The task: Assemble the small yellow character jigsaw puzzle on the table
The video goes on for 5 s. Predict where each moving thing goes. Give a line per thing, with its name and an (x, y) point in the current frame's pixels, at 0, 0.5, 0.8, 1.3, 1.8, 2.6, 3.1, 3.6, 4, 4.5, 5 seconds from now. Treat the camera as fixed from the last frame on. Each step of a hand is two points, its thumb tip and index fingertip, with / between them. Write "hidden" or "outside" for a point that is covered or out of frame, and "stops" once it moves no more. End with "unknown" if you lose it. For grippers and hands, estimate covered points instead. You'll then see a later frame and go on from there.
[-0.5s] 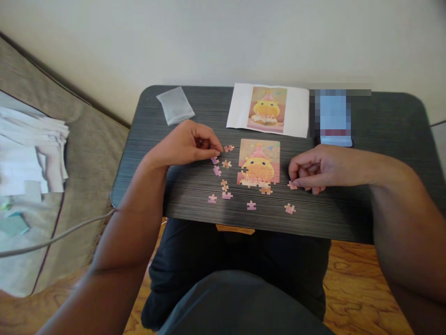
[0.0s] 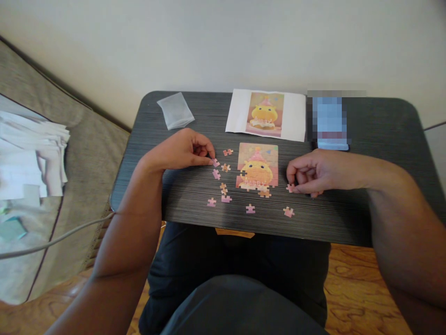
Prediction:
left hand: (215, 165)/(213, 163) (229, 155)/(228, 151) (227, 154)/(227, 153) (227, 155)/(226, 153) (227, 157)/(226, 156) (226, 157)/(226, 155) (225, 156)/(225, 155) (215, 160)/(222, 154) (196, 194)/(204, 186) (187, 142)/(181, 120) (194, 136)/(189, 119)
right hand: (293, 195)/(296, 190) (293, 194)/(296, 190) (292, 193)/(297, 190) (294, 195)/(295, 189) (293, 194)/(295, 188) (293, 194)/(293, 189) (294, 196)/(292, 187) (298, 181)/(297, 181) (300, 182)/(298, 183) (303, 177)/(300, 181) (308, 171)/(304, 174)

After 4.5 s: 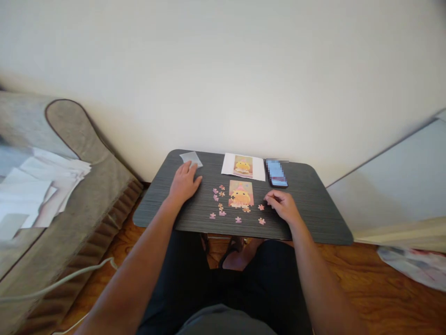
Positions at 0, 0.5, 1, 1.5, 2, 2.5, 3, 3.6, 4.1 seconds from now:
printed reference picture sheet: (243, 167) (243, 167) (245, 165) (240, 165) (232, 161) (232, 163) (241, 167) stops
yellow and pink puzzle piece: hidden hidden hidden hidden (258, 169) (258, 171) (261, 191) (263, 198) (240, 192)
left hand: (201, 178)/(199, 165) (204, 174)/(202, 166) (224, 177)/(226, 171) (223, 175)/(221, 176) (215, 174)/(214, 178) (216, 177)/(216, 179) (222, 178)/(226, 176) (225, 178)/(229, 176) (238, 196)/(238, 194)
right hand: (267, 198)/(267, 202) (269, 195)/(268, 198) (275, 183)/(293, 171) (279, 186)/(296, 176) (277, 187)/(294, 176) (259, 170)/(258, 173) (263, 193)/(262, 192) (265, 197)/(266, 197) (242, 193)/(245, 191)

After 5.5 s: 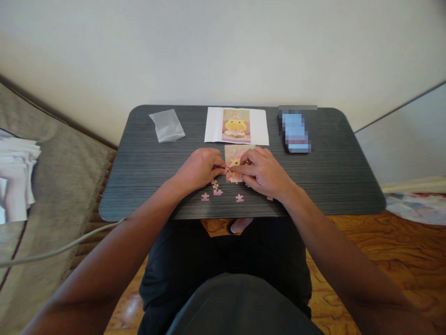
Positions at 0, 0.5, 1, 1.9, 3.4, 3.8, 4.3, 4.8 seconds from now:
left hand: (225, 170)/(228, 171) (226, 171)/(229, 170) (227, 175)/(226, 177) (223, 175)/(228, 173) (213, 164)/(217, 156) (212, 163)/(215, 160) stops
right hand: (240, 173)/(231, 172) (241, 174)/(232, 172) (242, 175)/(234, 174) (252, 165)/(238, 164) (271, 181)/(271, 176) stops

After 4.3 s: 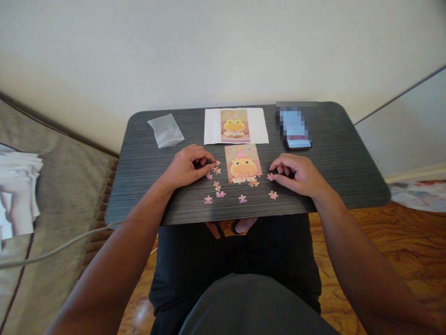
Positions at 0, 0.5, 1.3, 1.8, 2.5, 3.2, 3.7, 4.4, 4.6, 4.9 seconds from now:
pink and tan puzzle piece: (217, 163) (217, 164) (218, 167) (226, 177) (233, 185) (235, 185) (234, 187) (234, 191) (233, 190) (234, 195)
left hand: (213, 166)/(216, 164) (216, 166)/(214, 164) (215, 170)/(217, 168) (224, 182)/(223, 183) (235, 194)/(236, 196) (233, 194)/(235, 191) (229, 194)/(233, 195) (226, 198)/(231, 194) (228, 197)/(232, 191) (231, 198)/(233, 197)
right hand: (273, 178)/(272, 172) (272, 178)/(271, 172) (272, 177)/(271, 172) (272, 178)/(272, 172) (273, 177)/(272, 172) (273, 177)/(271, 172) (278, 176)/(272, 172) (282, 191)/(279, 186) (276, 202)/(276, 193) (270, 199)/(274, 196)

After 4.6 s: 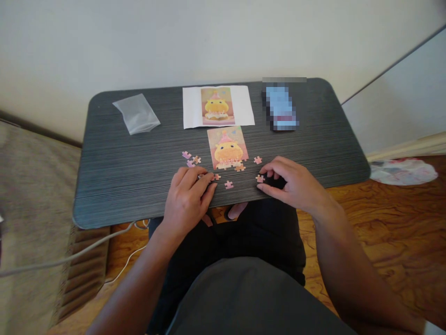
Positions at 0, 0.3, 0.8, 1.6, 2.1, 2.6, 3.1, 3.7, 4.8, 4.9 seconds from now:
pink puzzle piece: (260, 179) (257, 181) (250, 181) (220, 175) (219, 173) stops
left hand: (213, 185)/(216, 178) (215, 185)/(218, 183) (215, 186)/(217, 184) (217, 182)/(219, 178) (214, 178)/(217, 178) (215, 175)/(218, 176) (212, 173)/(215, 175) (212, 173)/(215, 176) (205, 172)/(218, 163) (205, 173)/(218, 164)
right hand: (262, 186)/(262, 176) (257, 183)/(261, 180) (249, 185)/(252, 182) (219, 178)/(223, 179) (218, 178)/(222, 176) (223, 178)/(221, 176) (220, 176)/(219, 177) (221, 177)/(217, 176) (223, 178)/(226, 175) (224, 178)/(227, 175)

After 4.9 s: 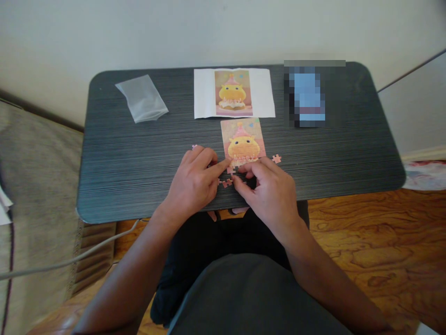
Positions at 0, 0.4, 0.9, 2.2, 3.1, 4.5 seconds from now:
left hand: (217, 171)/(232, 161) (217, 170)/(231, 161) (214, 170)/(230, 158) (212, 167)/(224, 158) (197, 163)/(209, 155) (192, 162)/(202, 151)
right hand: (238, 177)/(241, 174) (242, 177)/(244, 175) (244, 177)/(244, 176) (284, 171)/(284, 168) (285, 172)/(282, 159) (228, 193)/(235, 184)

